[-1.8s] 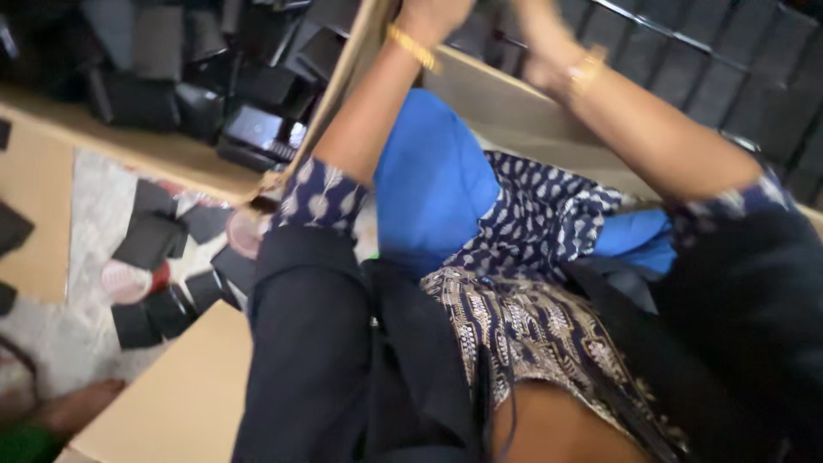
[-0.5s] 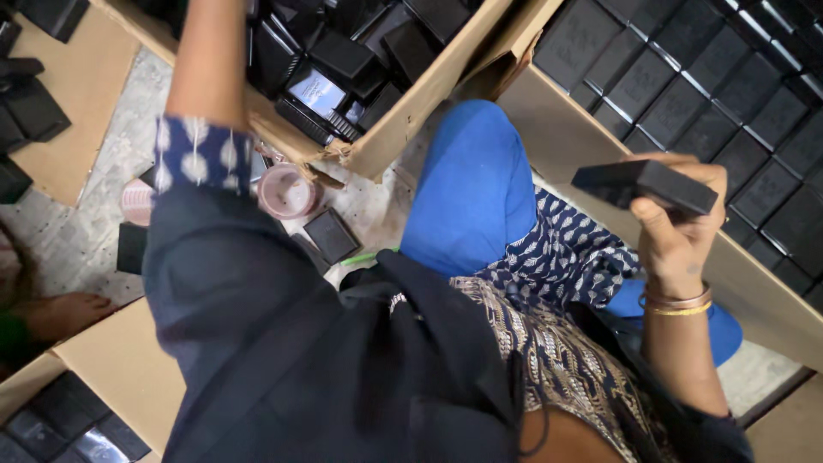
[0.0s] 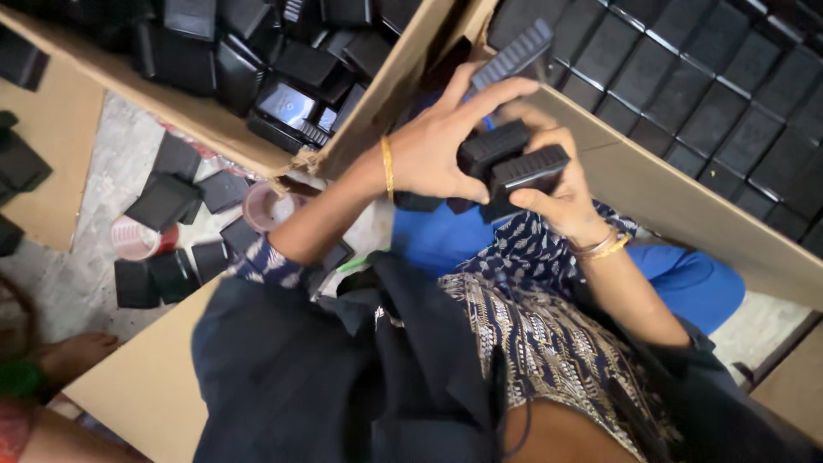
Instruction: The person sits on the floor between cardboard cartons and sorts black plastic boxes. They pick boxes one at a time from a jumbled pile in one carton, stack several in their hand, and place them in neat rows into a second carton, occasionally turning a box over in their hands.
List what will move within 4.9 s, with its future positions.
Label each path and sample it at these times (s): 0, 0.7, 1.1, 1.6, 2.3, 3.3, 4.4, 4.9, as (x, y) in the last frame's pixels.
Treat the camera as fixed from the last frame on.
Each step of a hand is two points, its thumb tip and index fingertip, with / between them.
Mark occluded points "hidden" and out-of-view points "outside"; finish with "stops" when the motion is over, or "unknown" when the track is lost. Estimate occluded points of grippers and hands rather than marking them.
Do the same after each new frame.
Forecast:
stack of black plastic boxes: (527, 174) (535, 179) (508, 195) (485, 200) (485, 202) (508, 180) hidden hidden
black plastic box: (512, 58) (432, 127) (502, 154) (488, 169) (491, 173) (521, 141) hidden hidden
stack of black plastic boxes: hidden hidden hidden hidden hidden (539, 105) outside (474, 13)
left hand: (472, 189)/(514, 85) (456, 117)/(456, 94) (502, 129)/(495, 84) outside unknown
right hand: (514, 197)/(536, 153) (564, 187)/(543, 134) (512, 229)/(515, 164) (468, 236)/(507, 177) (466, 242)/(530, 163) (462, 248)/(472, 191) (574, 46)/(587, 23) unknown

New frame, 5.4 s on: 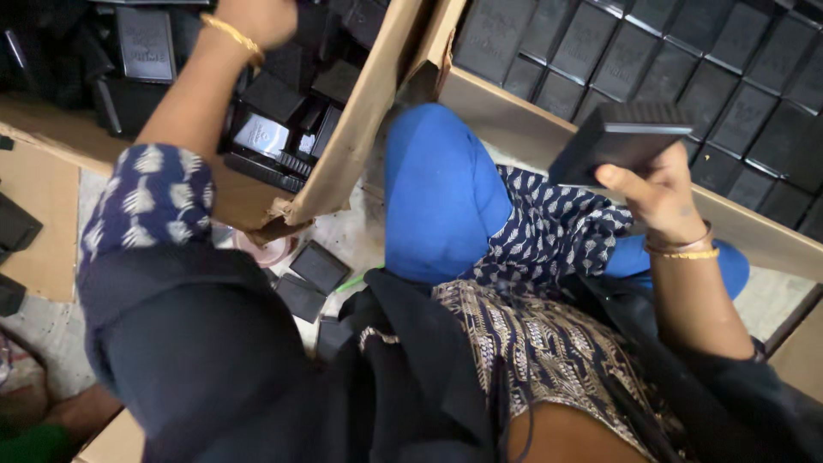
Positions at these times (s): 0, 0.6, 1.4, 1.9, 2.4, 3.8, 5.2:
stack of black plastic boxes: (620, 141) (594, 145) (600, 140) (545, 140) (565, 152) (485, 193) (611, 147)
right hand: (596, 173)/(601, 139) (576, 175)/(587, 138) (579, 170)/(602, 100) (572, 176)/(568, 94) (579, 192)/(587, 106) (466, 251)/(459, 199) (638, 121)/(592, 90)

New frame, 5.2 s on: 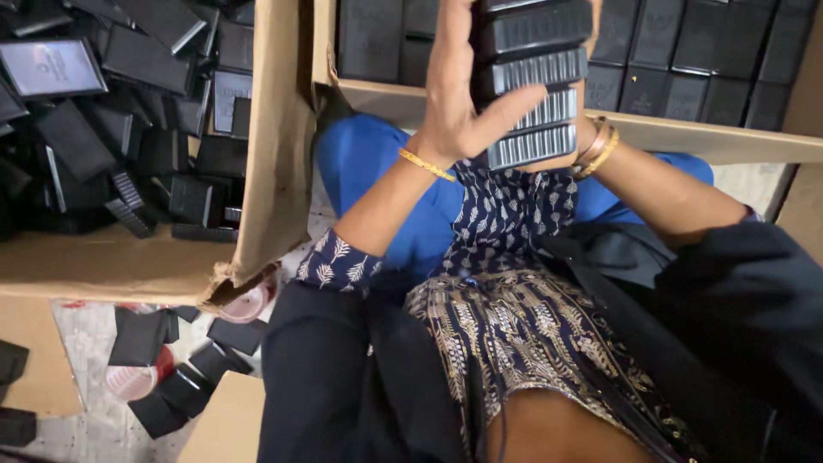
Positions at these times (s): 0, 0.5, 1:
stack of black plastic boxes: (531, 84) outside (476, 6)
left hand: (534, 96)/outside outside (450, 24)/outside

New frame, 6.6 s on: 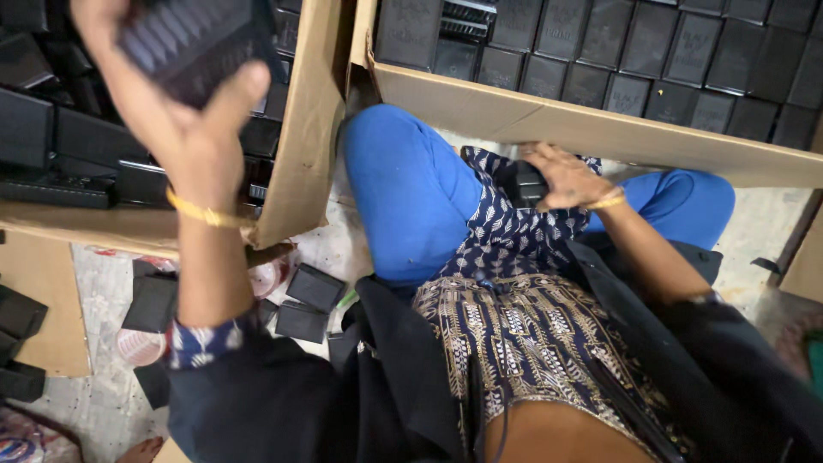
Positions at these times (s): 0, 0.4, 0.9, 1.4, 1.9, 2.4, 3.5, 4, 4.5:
stack of black plastic boxes: (525, 184) (468, 211) (445, 179) (534, 52) (472, 40) (472, 36) (467, 23) stops
pair of black plastic boxes: (199, 45) (411, 168) (438, 144) hidden hidden hidden hidden hidden hidden
stack of black plastic boxes: hidden hidden hidden hidden hidden hidden hidden (420, 109) (429, 209)
left hand: (252, 88)/(144, 21) (427, 194)/(385, 138) (412, 149)/(422, 111) (526, 6)/(501, 6) (481, 37)/outside (223, 56)/(190, 13) unknown
right hand: (540, 209)/(521, 160) (476, 234)/(468, 164) (448, 225)/(477, 110) (555, 0)/(515, 13) (470, 18)/(446, 45) (450, 7)/(437, 16) (590, 81)/(614, 38) (442, 177)/(414, 44) (444, 237)/(420, 187)

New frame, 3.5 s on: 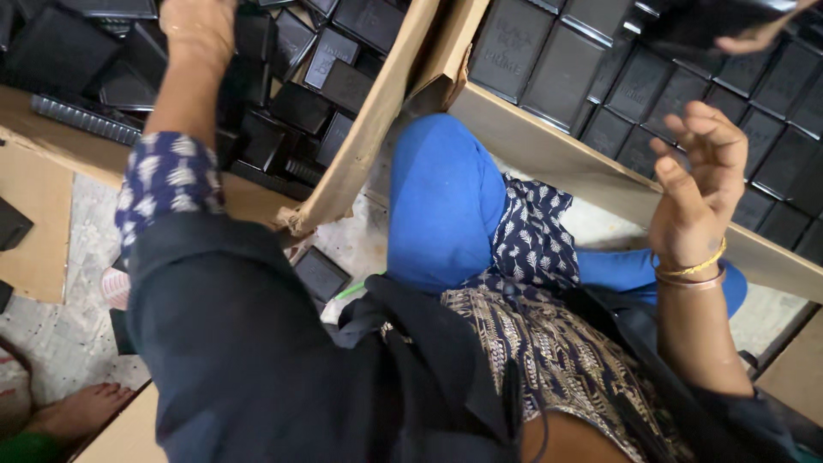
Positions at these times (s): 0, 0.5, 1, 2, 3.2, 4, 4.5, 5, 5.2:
stack of black plastic boxes: hidden (507, 179) (459, 237) (463, 238) (474, 202) (645, 183) (649, 121) (655, 50) (655, 50)
right hand: (657, 165)/(691, 134) (510, 224)/(525, 99) (470, 264)/(462, 212) (469, 264)/(468, 215) (458, 263)/(499, 189) (661, 181)/(628, 160) unknown

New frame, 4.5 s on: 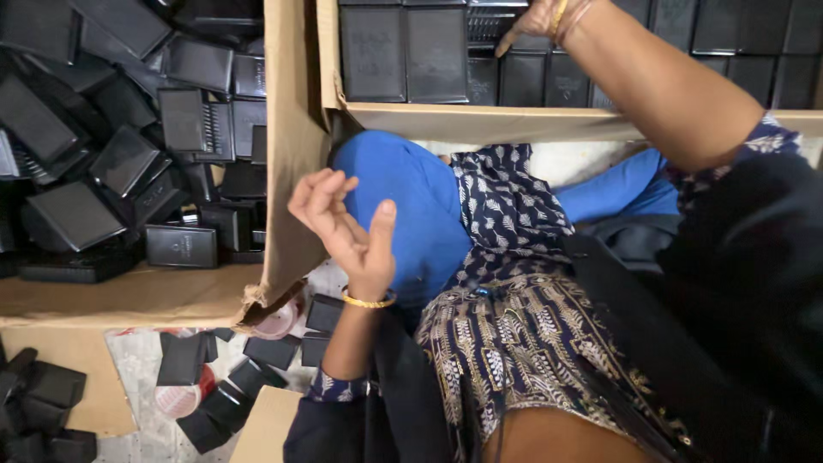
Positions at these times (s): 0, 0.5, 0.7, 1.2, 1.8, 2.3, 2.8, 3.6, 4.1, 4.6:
stack of black plastic boxes: (516, 55) outside stops
stack of black plastic boxes: hidden hidden hidden (227, 231) (224, 234) (233, 199) (412, 130) (496, 142) (498, 147) (490, 153)
handful of black plastic boxes: hidden hidden hidden hidden hidden hidden hidden (224, 118) (252, 105) (254, 91)
left hand: (389, 196)/(335, 169) (191, 152)/(155, 130) (244, 231)/(216, 183) (225, 269)/(207, 211) (226, 259)/(213, 212) (230, 220)/(213, 185) (242, 84)/(269, 96) (233, 117)/(214, 100) (249, 121)/(232, 97) (257, 110)/(230, 102)

